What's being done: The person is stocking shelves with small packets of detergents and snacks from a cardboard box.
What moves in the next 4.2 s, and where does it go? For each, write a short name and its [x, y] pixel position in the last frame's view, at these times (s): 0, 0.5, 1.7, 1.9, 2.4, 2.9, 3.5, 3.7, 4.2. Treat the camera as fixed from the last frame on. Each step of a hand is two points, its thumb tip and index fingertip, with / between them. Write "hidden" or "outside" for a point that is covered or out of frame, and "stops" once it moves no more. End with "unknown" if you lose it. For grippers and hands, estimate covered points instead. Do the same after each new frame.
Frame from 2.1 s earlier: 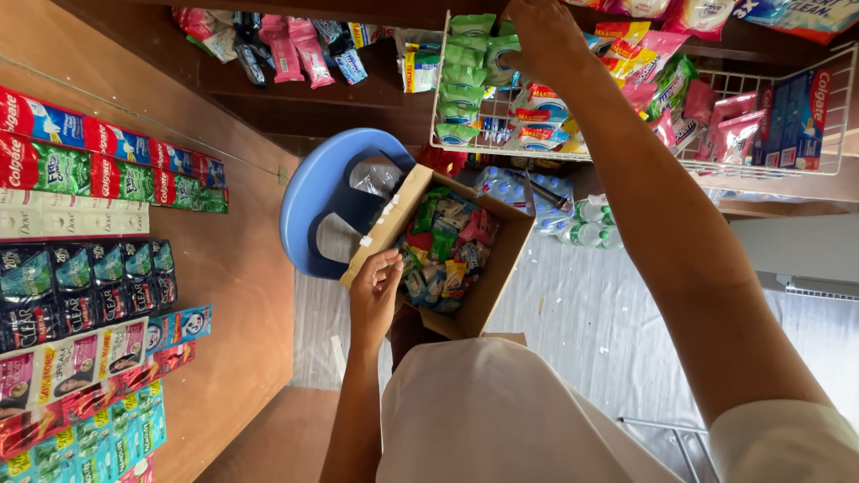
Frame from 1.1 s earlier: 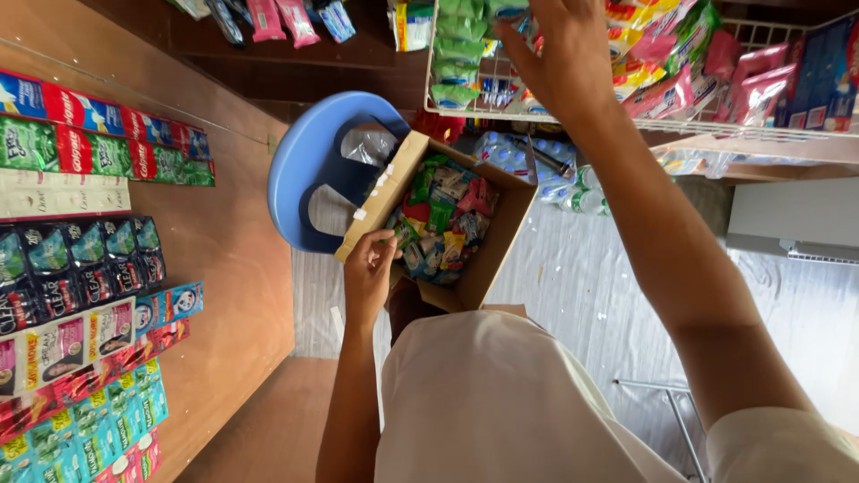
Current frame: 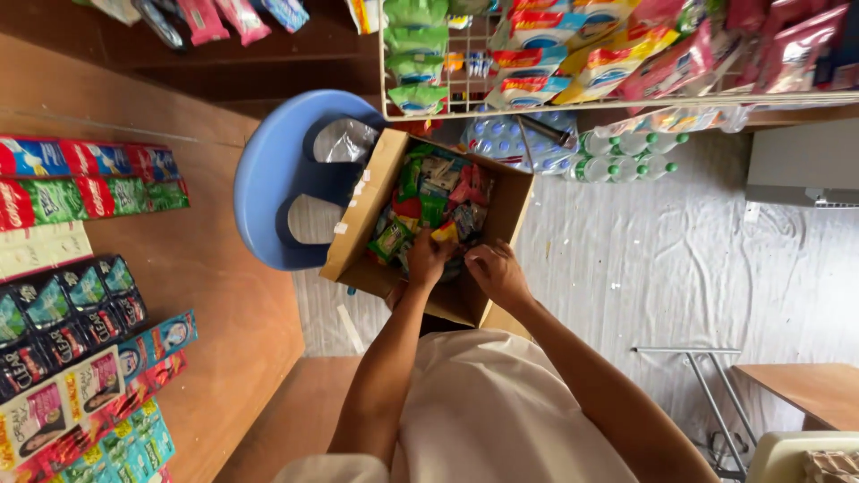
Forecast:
yellow Safeguard soap packet: [444, 235] [493, 237] [559, 223] [559, 221] [552, 224] [548, 227] [538, 227] stops
blue Safeguard soap packet: [526, 90] [526, 90] [473, 80] [467, 46] hidden hidden outside stops
blue Safeguard soap packet: [529, 62] [529, 62] [529, 62] [529, 62] [529, 62] [529, 62] [531, 54] [528, 68] [481, 71]
left hand: [448, 239]/[436, 228] [485, 251]/[475, 226] [476, 57]/[464, 51] [470, 22]/[454, 19] [476, 53]/outside [446, 30]/outside [495, 57]/[527, 5] [505, 85]/[530, 34] [470, 97]/[477, 44]
right hand: [469, 261]/[470, 256] [506, 239]/[500, 221] [574, 212]/[569, 195] [570, 212]/[567, 193] [562, 216]/[558, 199] [559, 215]/[554, 200] [549, 213]/[543, 198] stops

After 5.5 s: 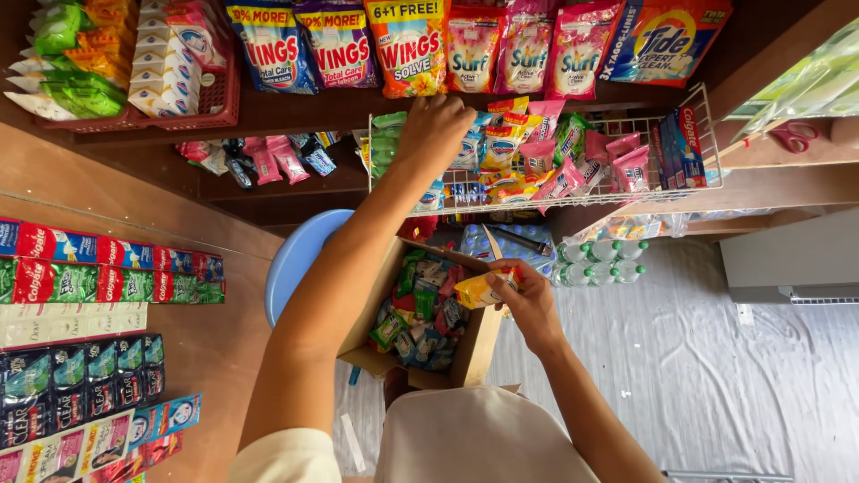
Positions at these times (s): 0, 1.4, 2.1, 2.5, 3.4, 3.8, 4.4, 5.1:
blue Safeguard soap packet: [466, 148] [430, 171] [426, 164] [433, 164] hidden hidden hidden [416, 158]
blue Safeguard soap packet: [459, 126] [459, 126] [459, 126] [459, 126] [466, 137] [473, 146] [466, 193] [477, 195]
left hand: [454, 131]/[461, 121] [421, 174]/[422, 161] [421, 184]/[423, 177] [422, 184]/[419, 186] [459, 148]/[466, 113] [460, 161]/[474, 128] [452, 206]/[466, 177] [456, 189]/[488, 194]

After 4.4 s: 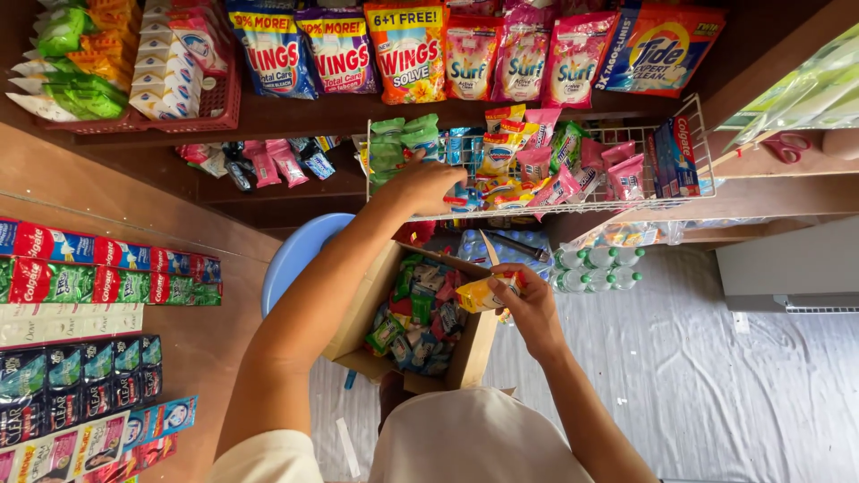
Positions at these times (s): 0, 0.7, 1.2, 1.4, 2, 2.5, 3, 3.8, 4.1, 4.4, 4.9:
yellow Safeguard soap packet: [486, 293] [484, 291] [485, 291] [489, 287] [496, 271] [503, 268] [462, 322] [426, 370] [423, 370] [420, 369] [414, 372]
blue and white sachet: hidden hidden hidden hidden hidden hidden hidden [410, 342] [390, 308] [400, 306] [412, 319]
left hand: [448, 212]/[462, 183] [452, 195]/[484, 200] [454, 195]/[452, 203] [458, 207]/[468, 202] [457, 201]/[471, 179] [451, 216]/[455, 197] [365, 314]/[364, 309] [414, 361]/[408, 341] [394, 313]/[387, 307] [406, 320]/[396, 301] [393, 333]/[362, 330]
right hand: [493, 281]/[491, 274] [490, 279]/[489, 272] [491, 280]/[490, 274] [495, 277]/[494, 267] [507, 272]/[509, 255] [540, 262]/[528, 253] [488, 303]/[479, 304] [444, 386]/[441, 381] [435, 384]/[437, 377] [433, 382]/[434, 372] [429, 377]/[431, 371]

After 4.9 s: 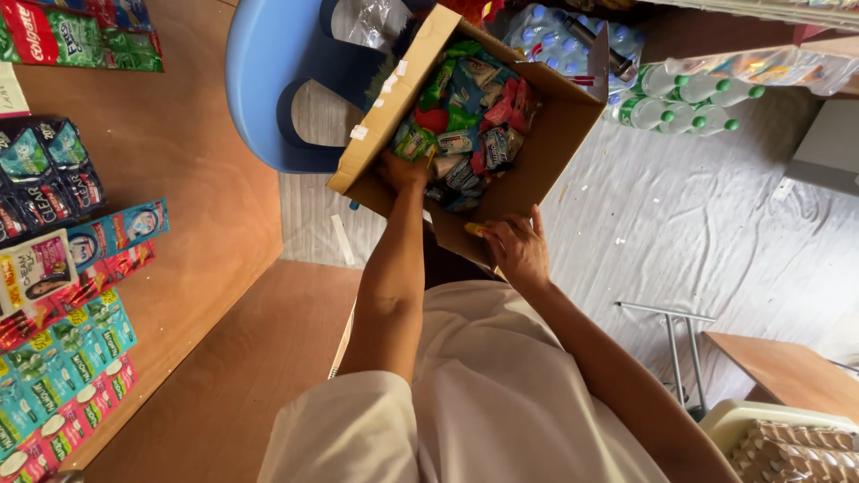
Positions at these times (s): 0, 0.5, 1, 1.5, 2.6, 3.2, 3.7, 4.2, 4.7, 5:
yellow Safeguard soap packet: [478, 229] [481, 213] [513, 206] [554, 202] outside outside outside outside outside outside
yellow Safeguard soap packet: hidden [413, 164] [400, 161] [411, 163] [475, 196] [525, 245] [504, 218] [502, 233] [497, 235] [493, 240]
left hand: [428, 156]/[387, 145] [430, 178]/[433, 165] [430, 162]/[410, 157] [423, 166]/[397, 159] [492, 234]/[476, 163] [516, 272]/[525, 221] [461, 203]/[473, 203] [459, 220]/[492, 198] [493, 235]/[482, 193] [486, 244]/[473, 191]
right hand: [487, 233]/[490, 226] [495, 216]/[500, 212] [550, 191]/[535, 193] [571, 206]/[577, 182] outside [536, 240]/[528, 206] [531, 244]/[530, 221] [525, 256]/[531, 231] [684, 61]/[674, 45] outside

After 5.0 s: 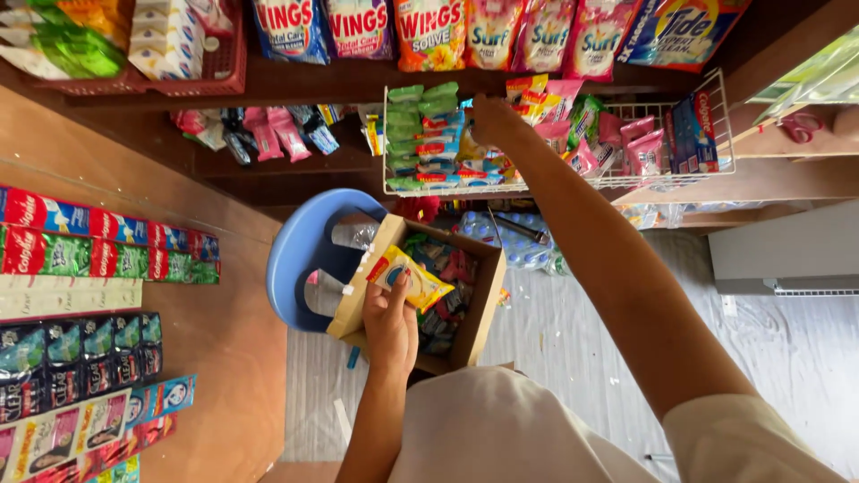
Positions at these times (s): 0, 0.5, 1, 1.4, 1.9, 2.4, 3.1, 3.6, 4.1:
yellow Safeguard soap packet: [408, 279] [394, 279] [403, 239] [481, 103] [489, 131] [490, 147] [484, 151] hidden hidden
yellow Safeguard soap packet: [527, 113] [527, 113] [527, 113] [527, 113] [527, 113] [527, 113] [517, 125] [483, 137] [487, 140]
left hand: [401, 278]/[392, 255] [387, 281]/[380, 262] [402, 246]/[394, 228] [485, 108]/[475, 81] [486, 136]/[491, 120] [472, 143]/[471, 148] [479, 155]/[474, 137] [472, 136]/[472, 111] [482, 132]/[490, 120]
right hand: [477, 128]/[478, 110] [475, 151]/[474, 121] [469, 155]/[475, 153] [476, 159]/[484, 144] [487, 161]/[514, 92] [501, 157]/[498, 125] [517, 135]/[520, 112] [476, 138]/[476, 123] [542, 108]/[545, 93]

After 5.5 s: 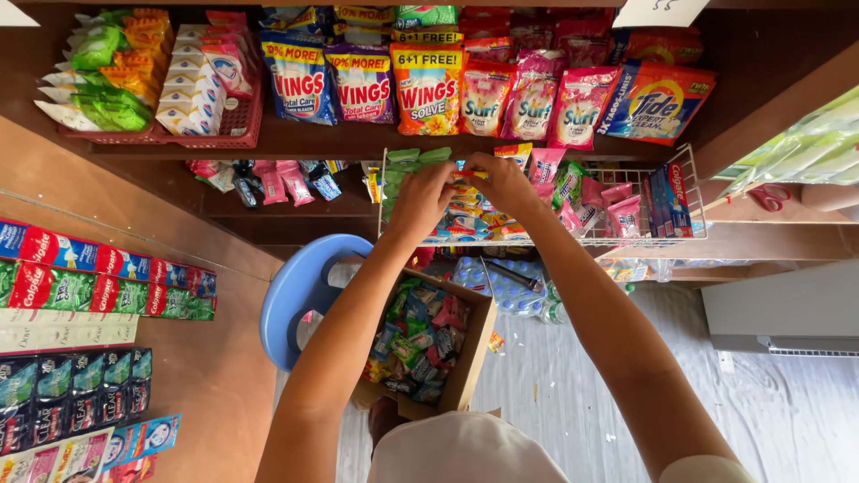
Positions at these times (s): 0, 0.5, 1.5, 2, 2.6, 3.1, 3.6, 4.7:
yellow Safeguard soap packet: [514, 154] [514, 154] [511, 166] [477, 152] [476, 165] [472, 164] [471, 166] [462, 169]
left hand: [454, 192]/[455, 171] [455, 186]/[454, 175] [476, 213]/[475, 173] [470, 207]/[462, 168] [459, 171]/[461, 155] [452, 165]/[462, 154] [456, 167]/[460, 161] [507, 227]/[502, 219]
right hand: [465, 180]/[467, 166] [477, 183]/[482, 168] [519, 172]/[519, 138] [476, 159]/[483, 140] [469, 172]/[472, 157] [492, 185]/[487, 181] [483, 190]/[475, 175] [544, 230]/[536, 213]

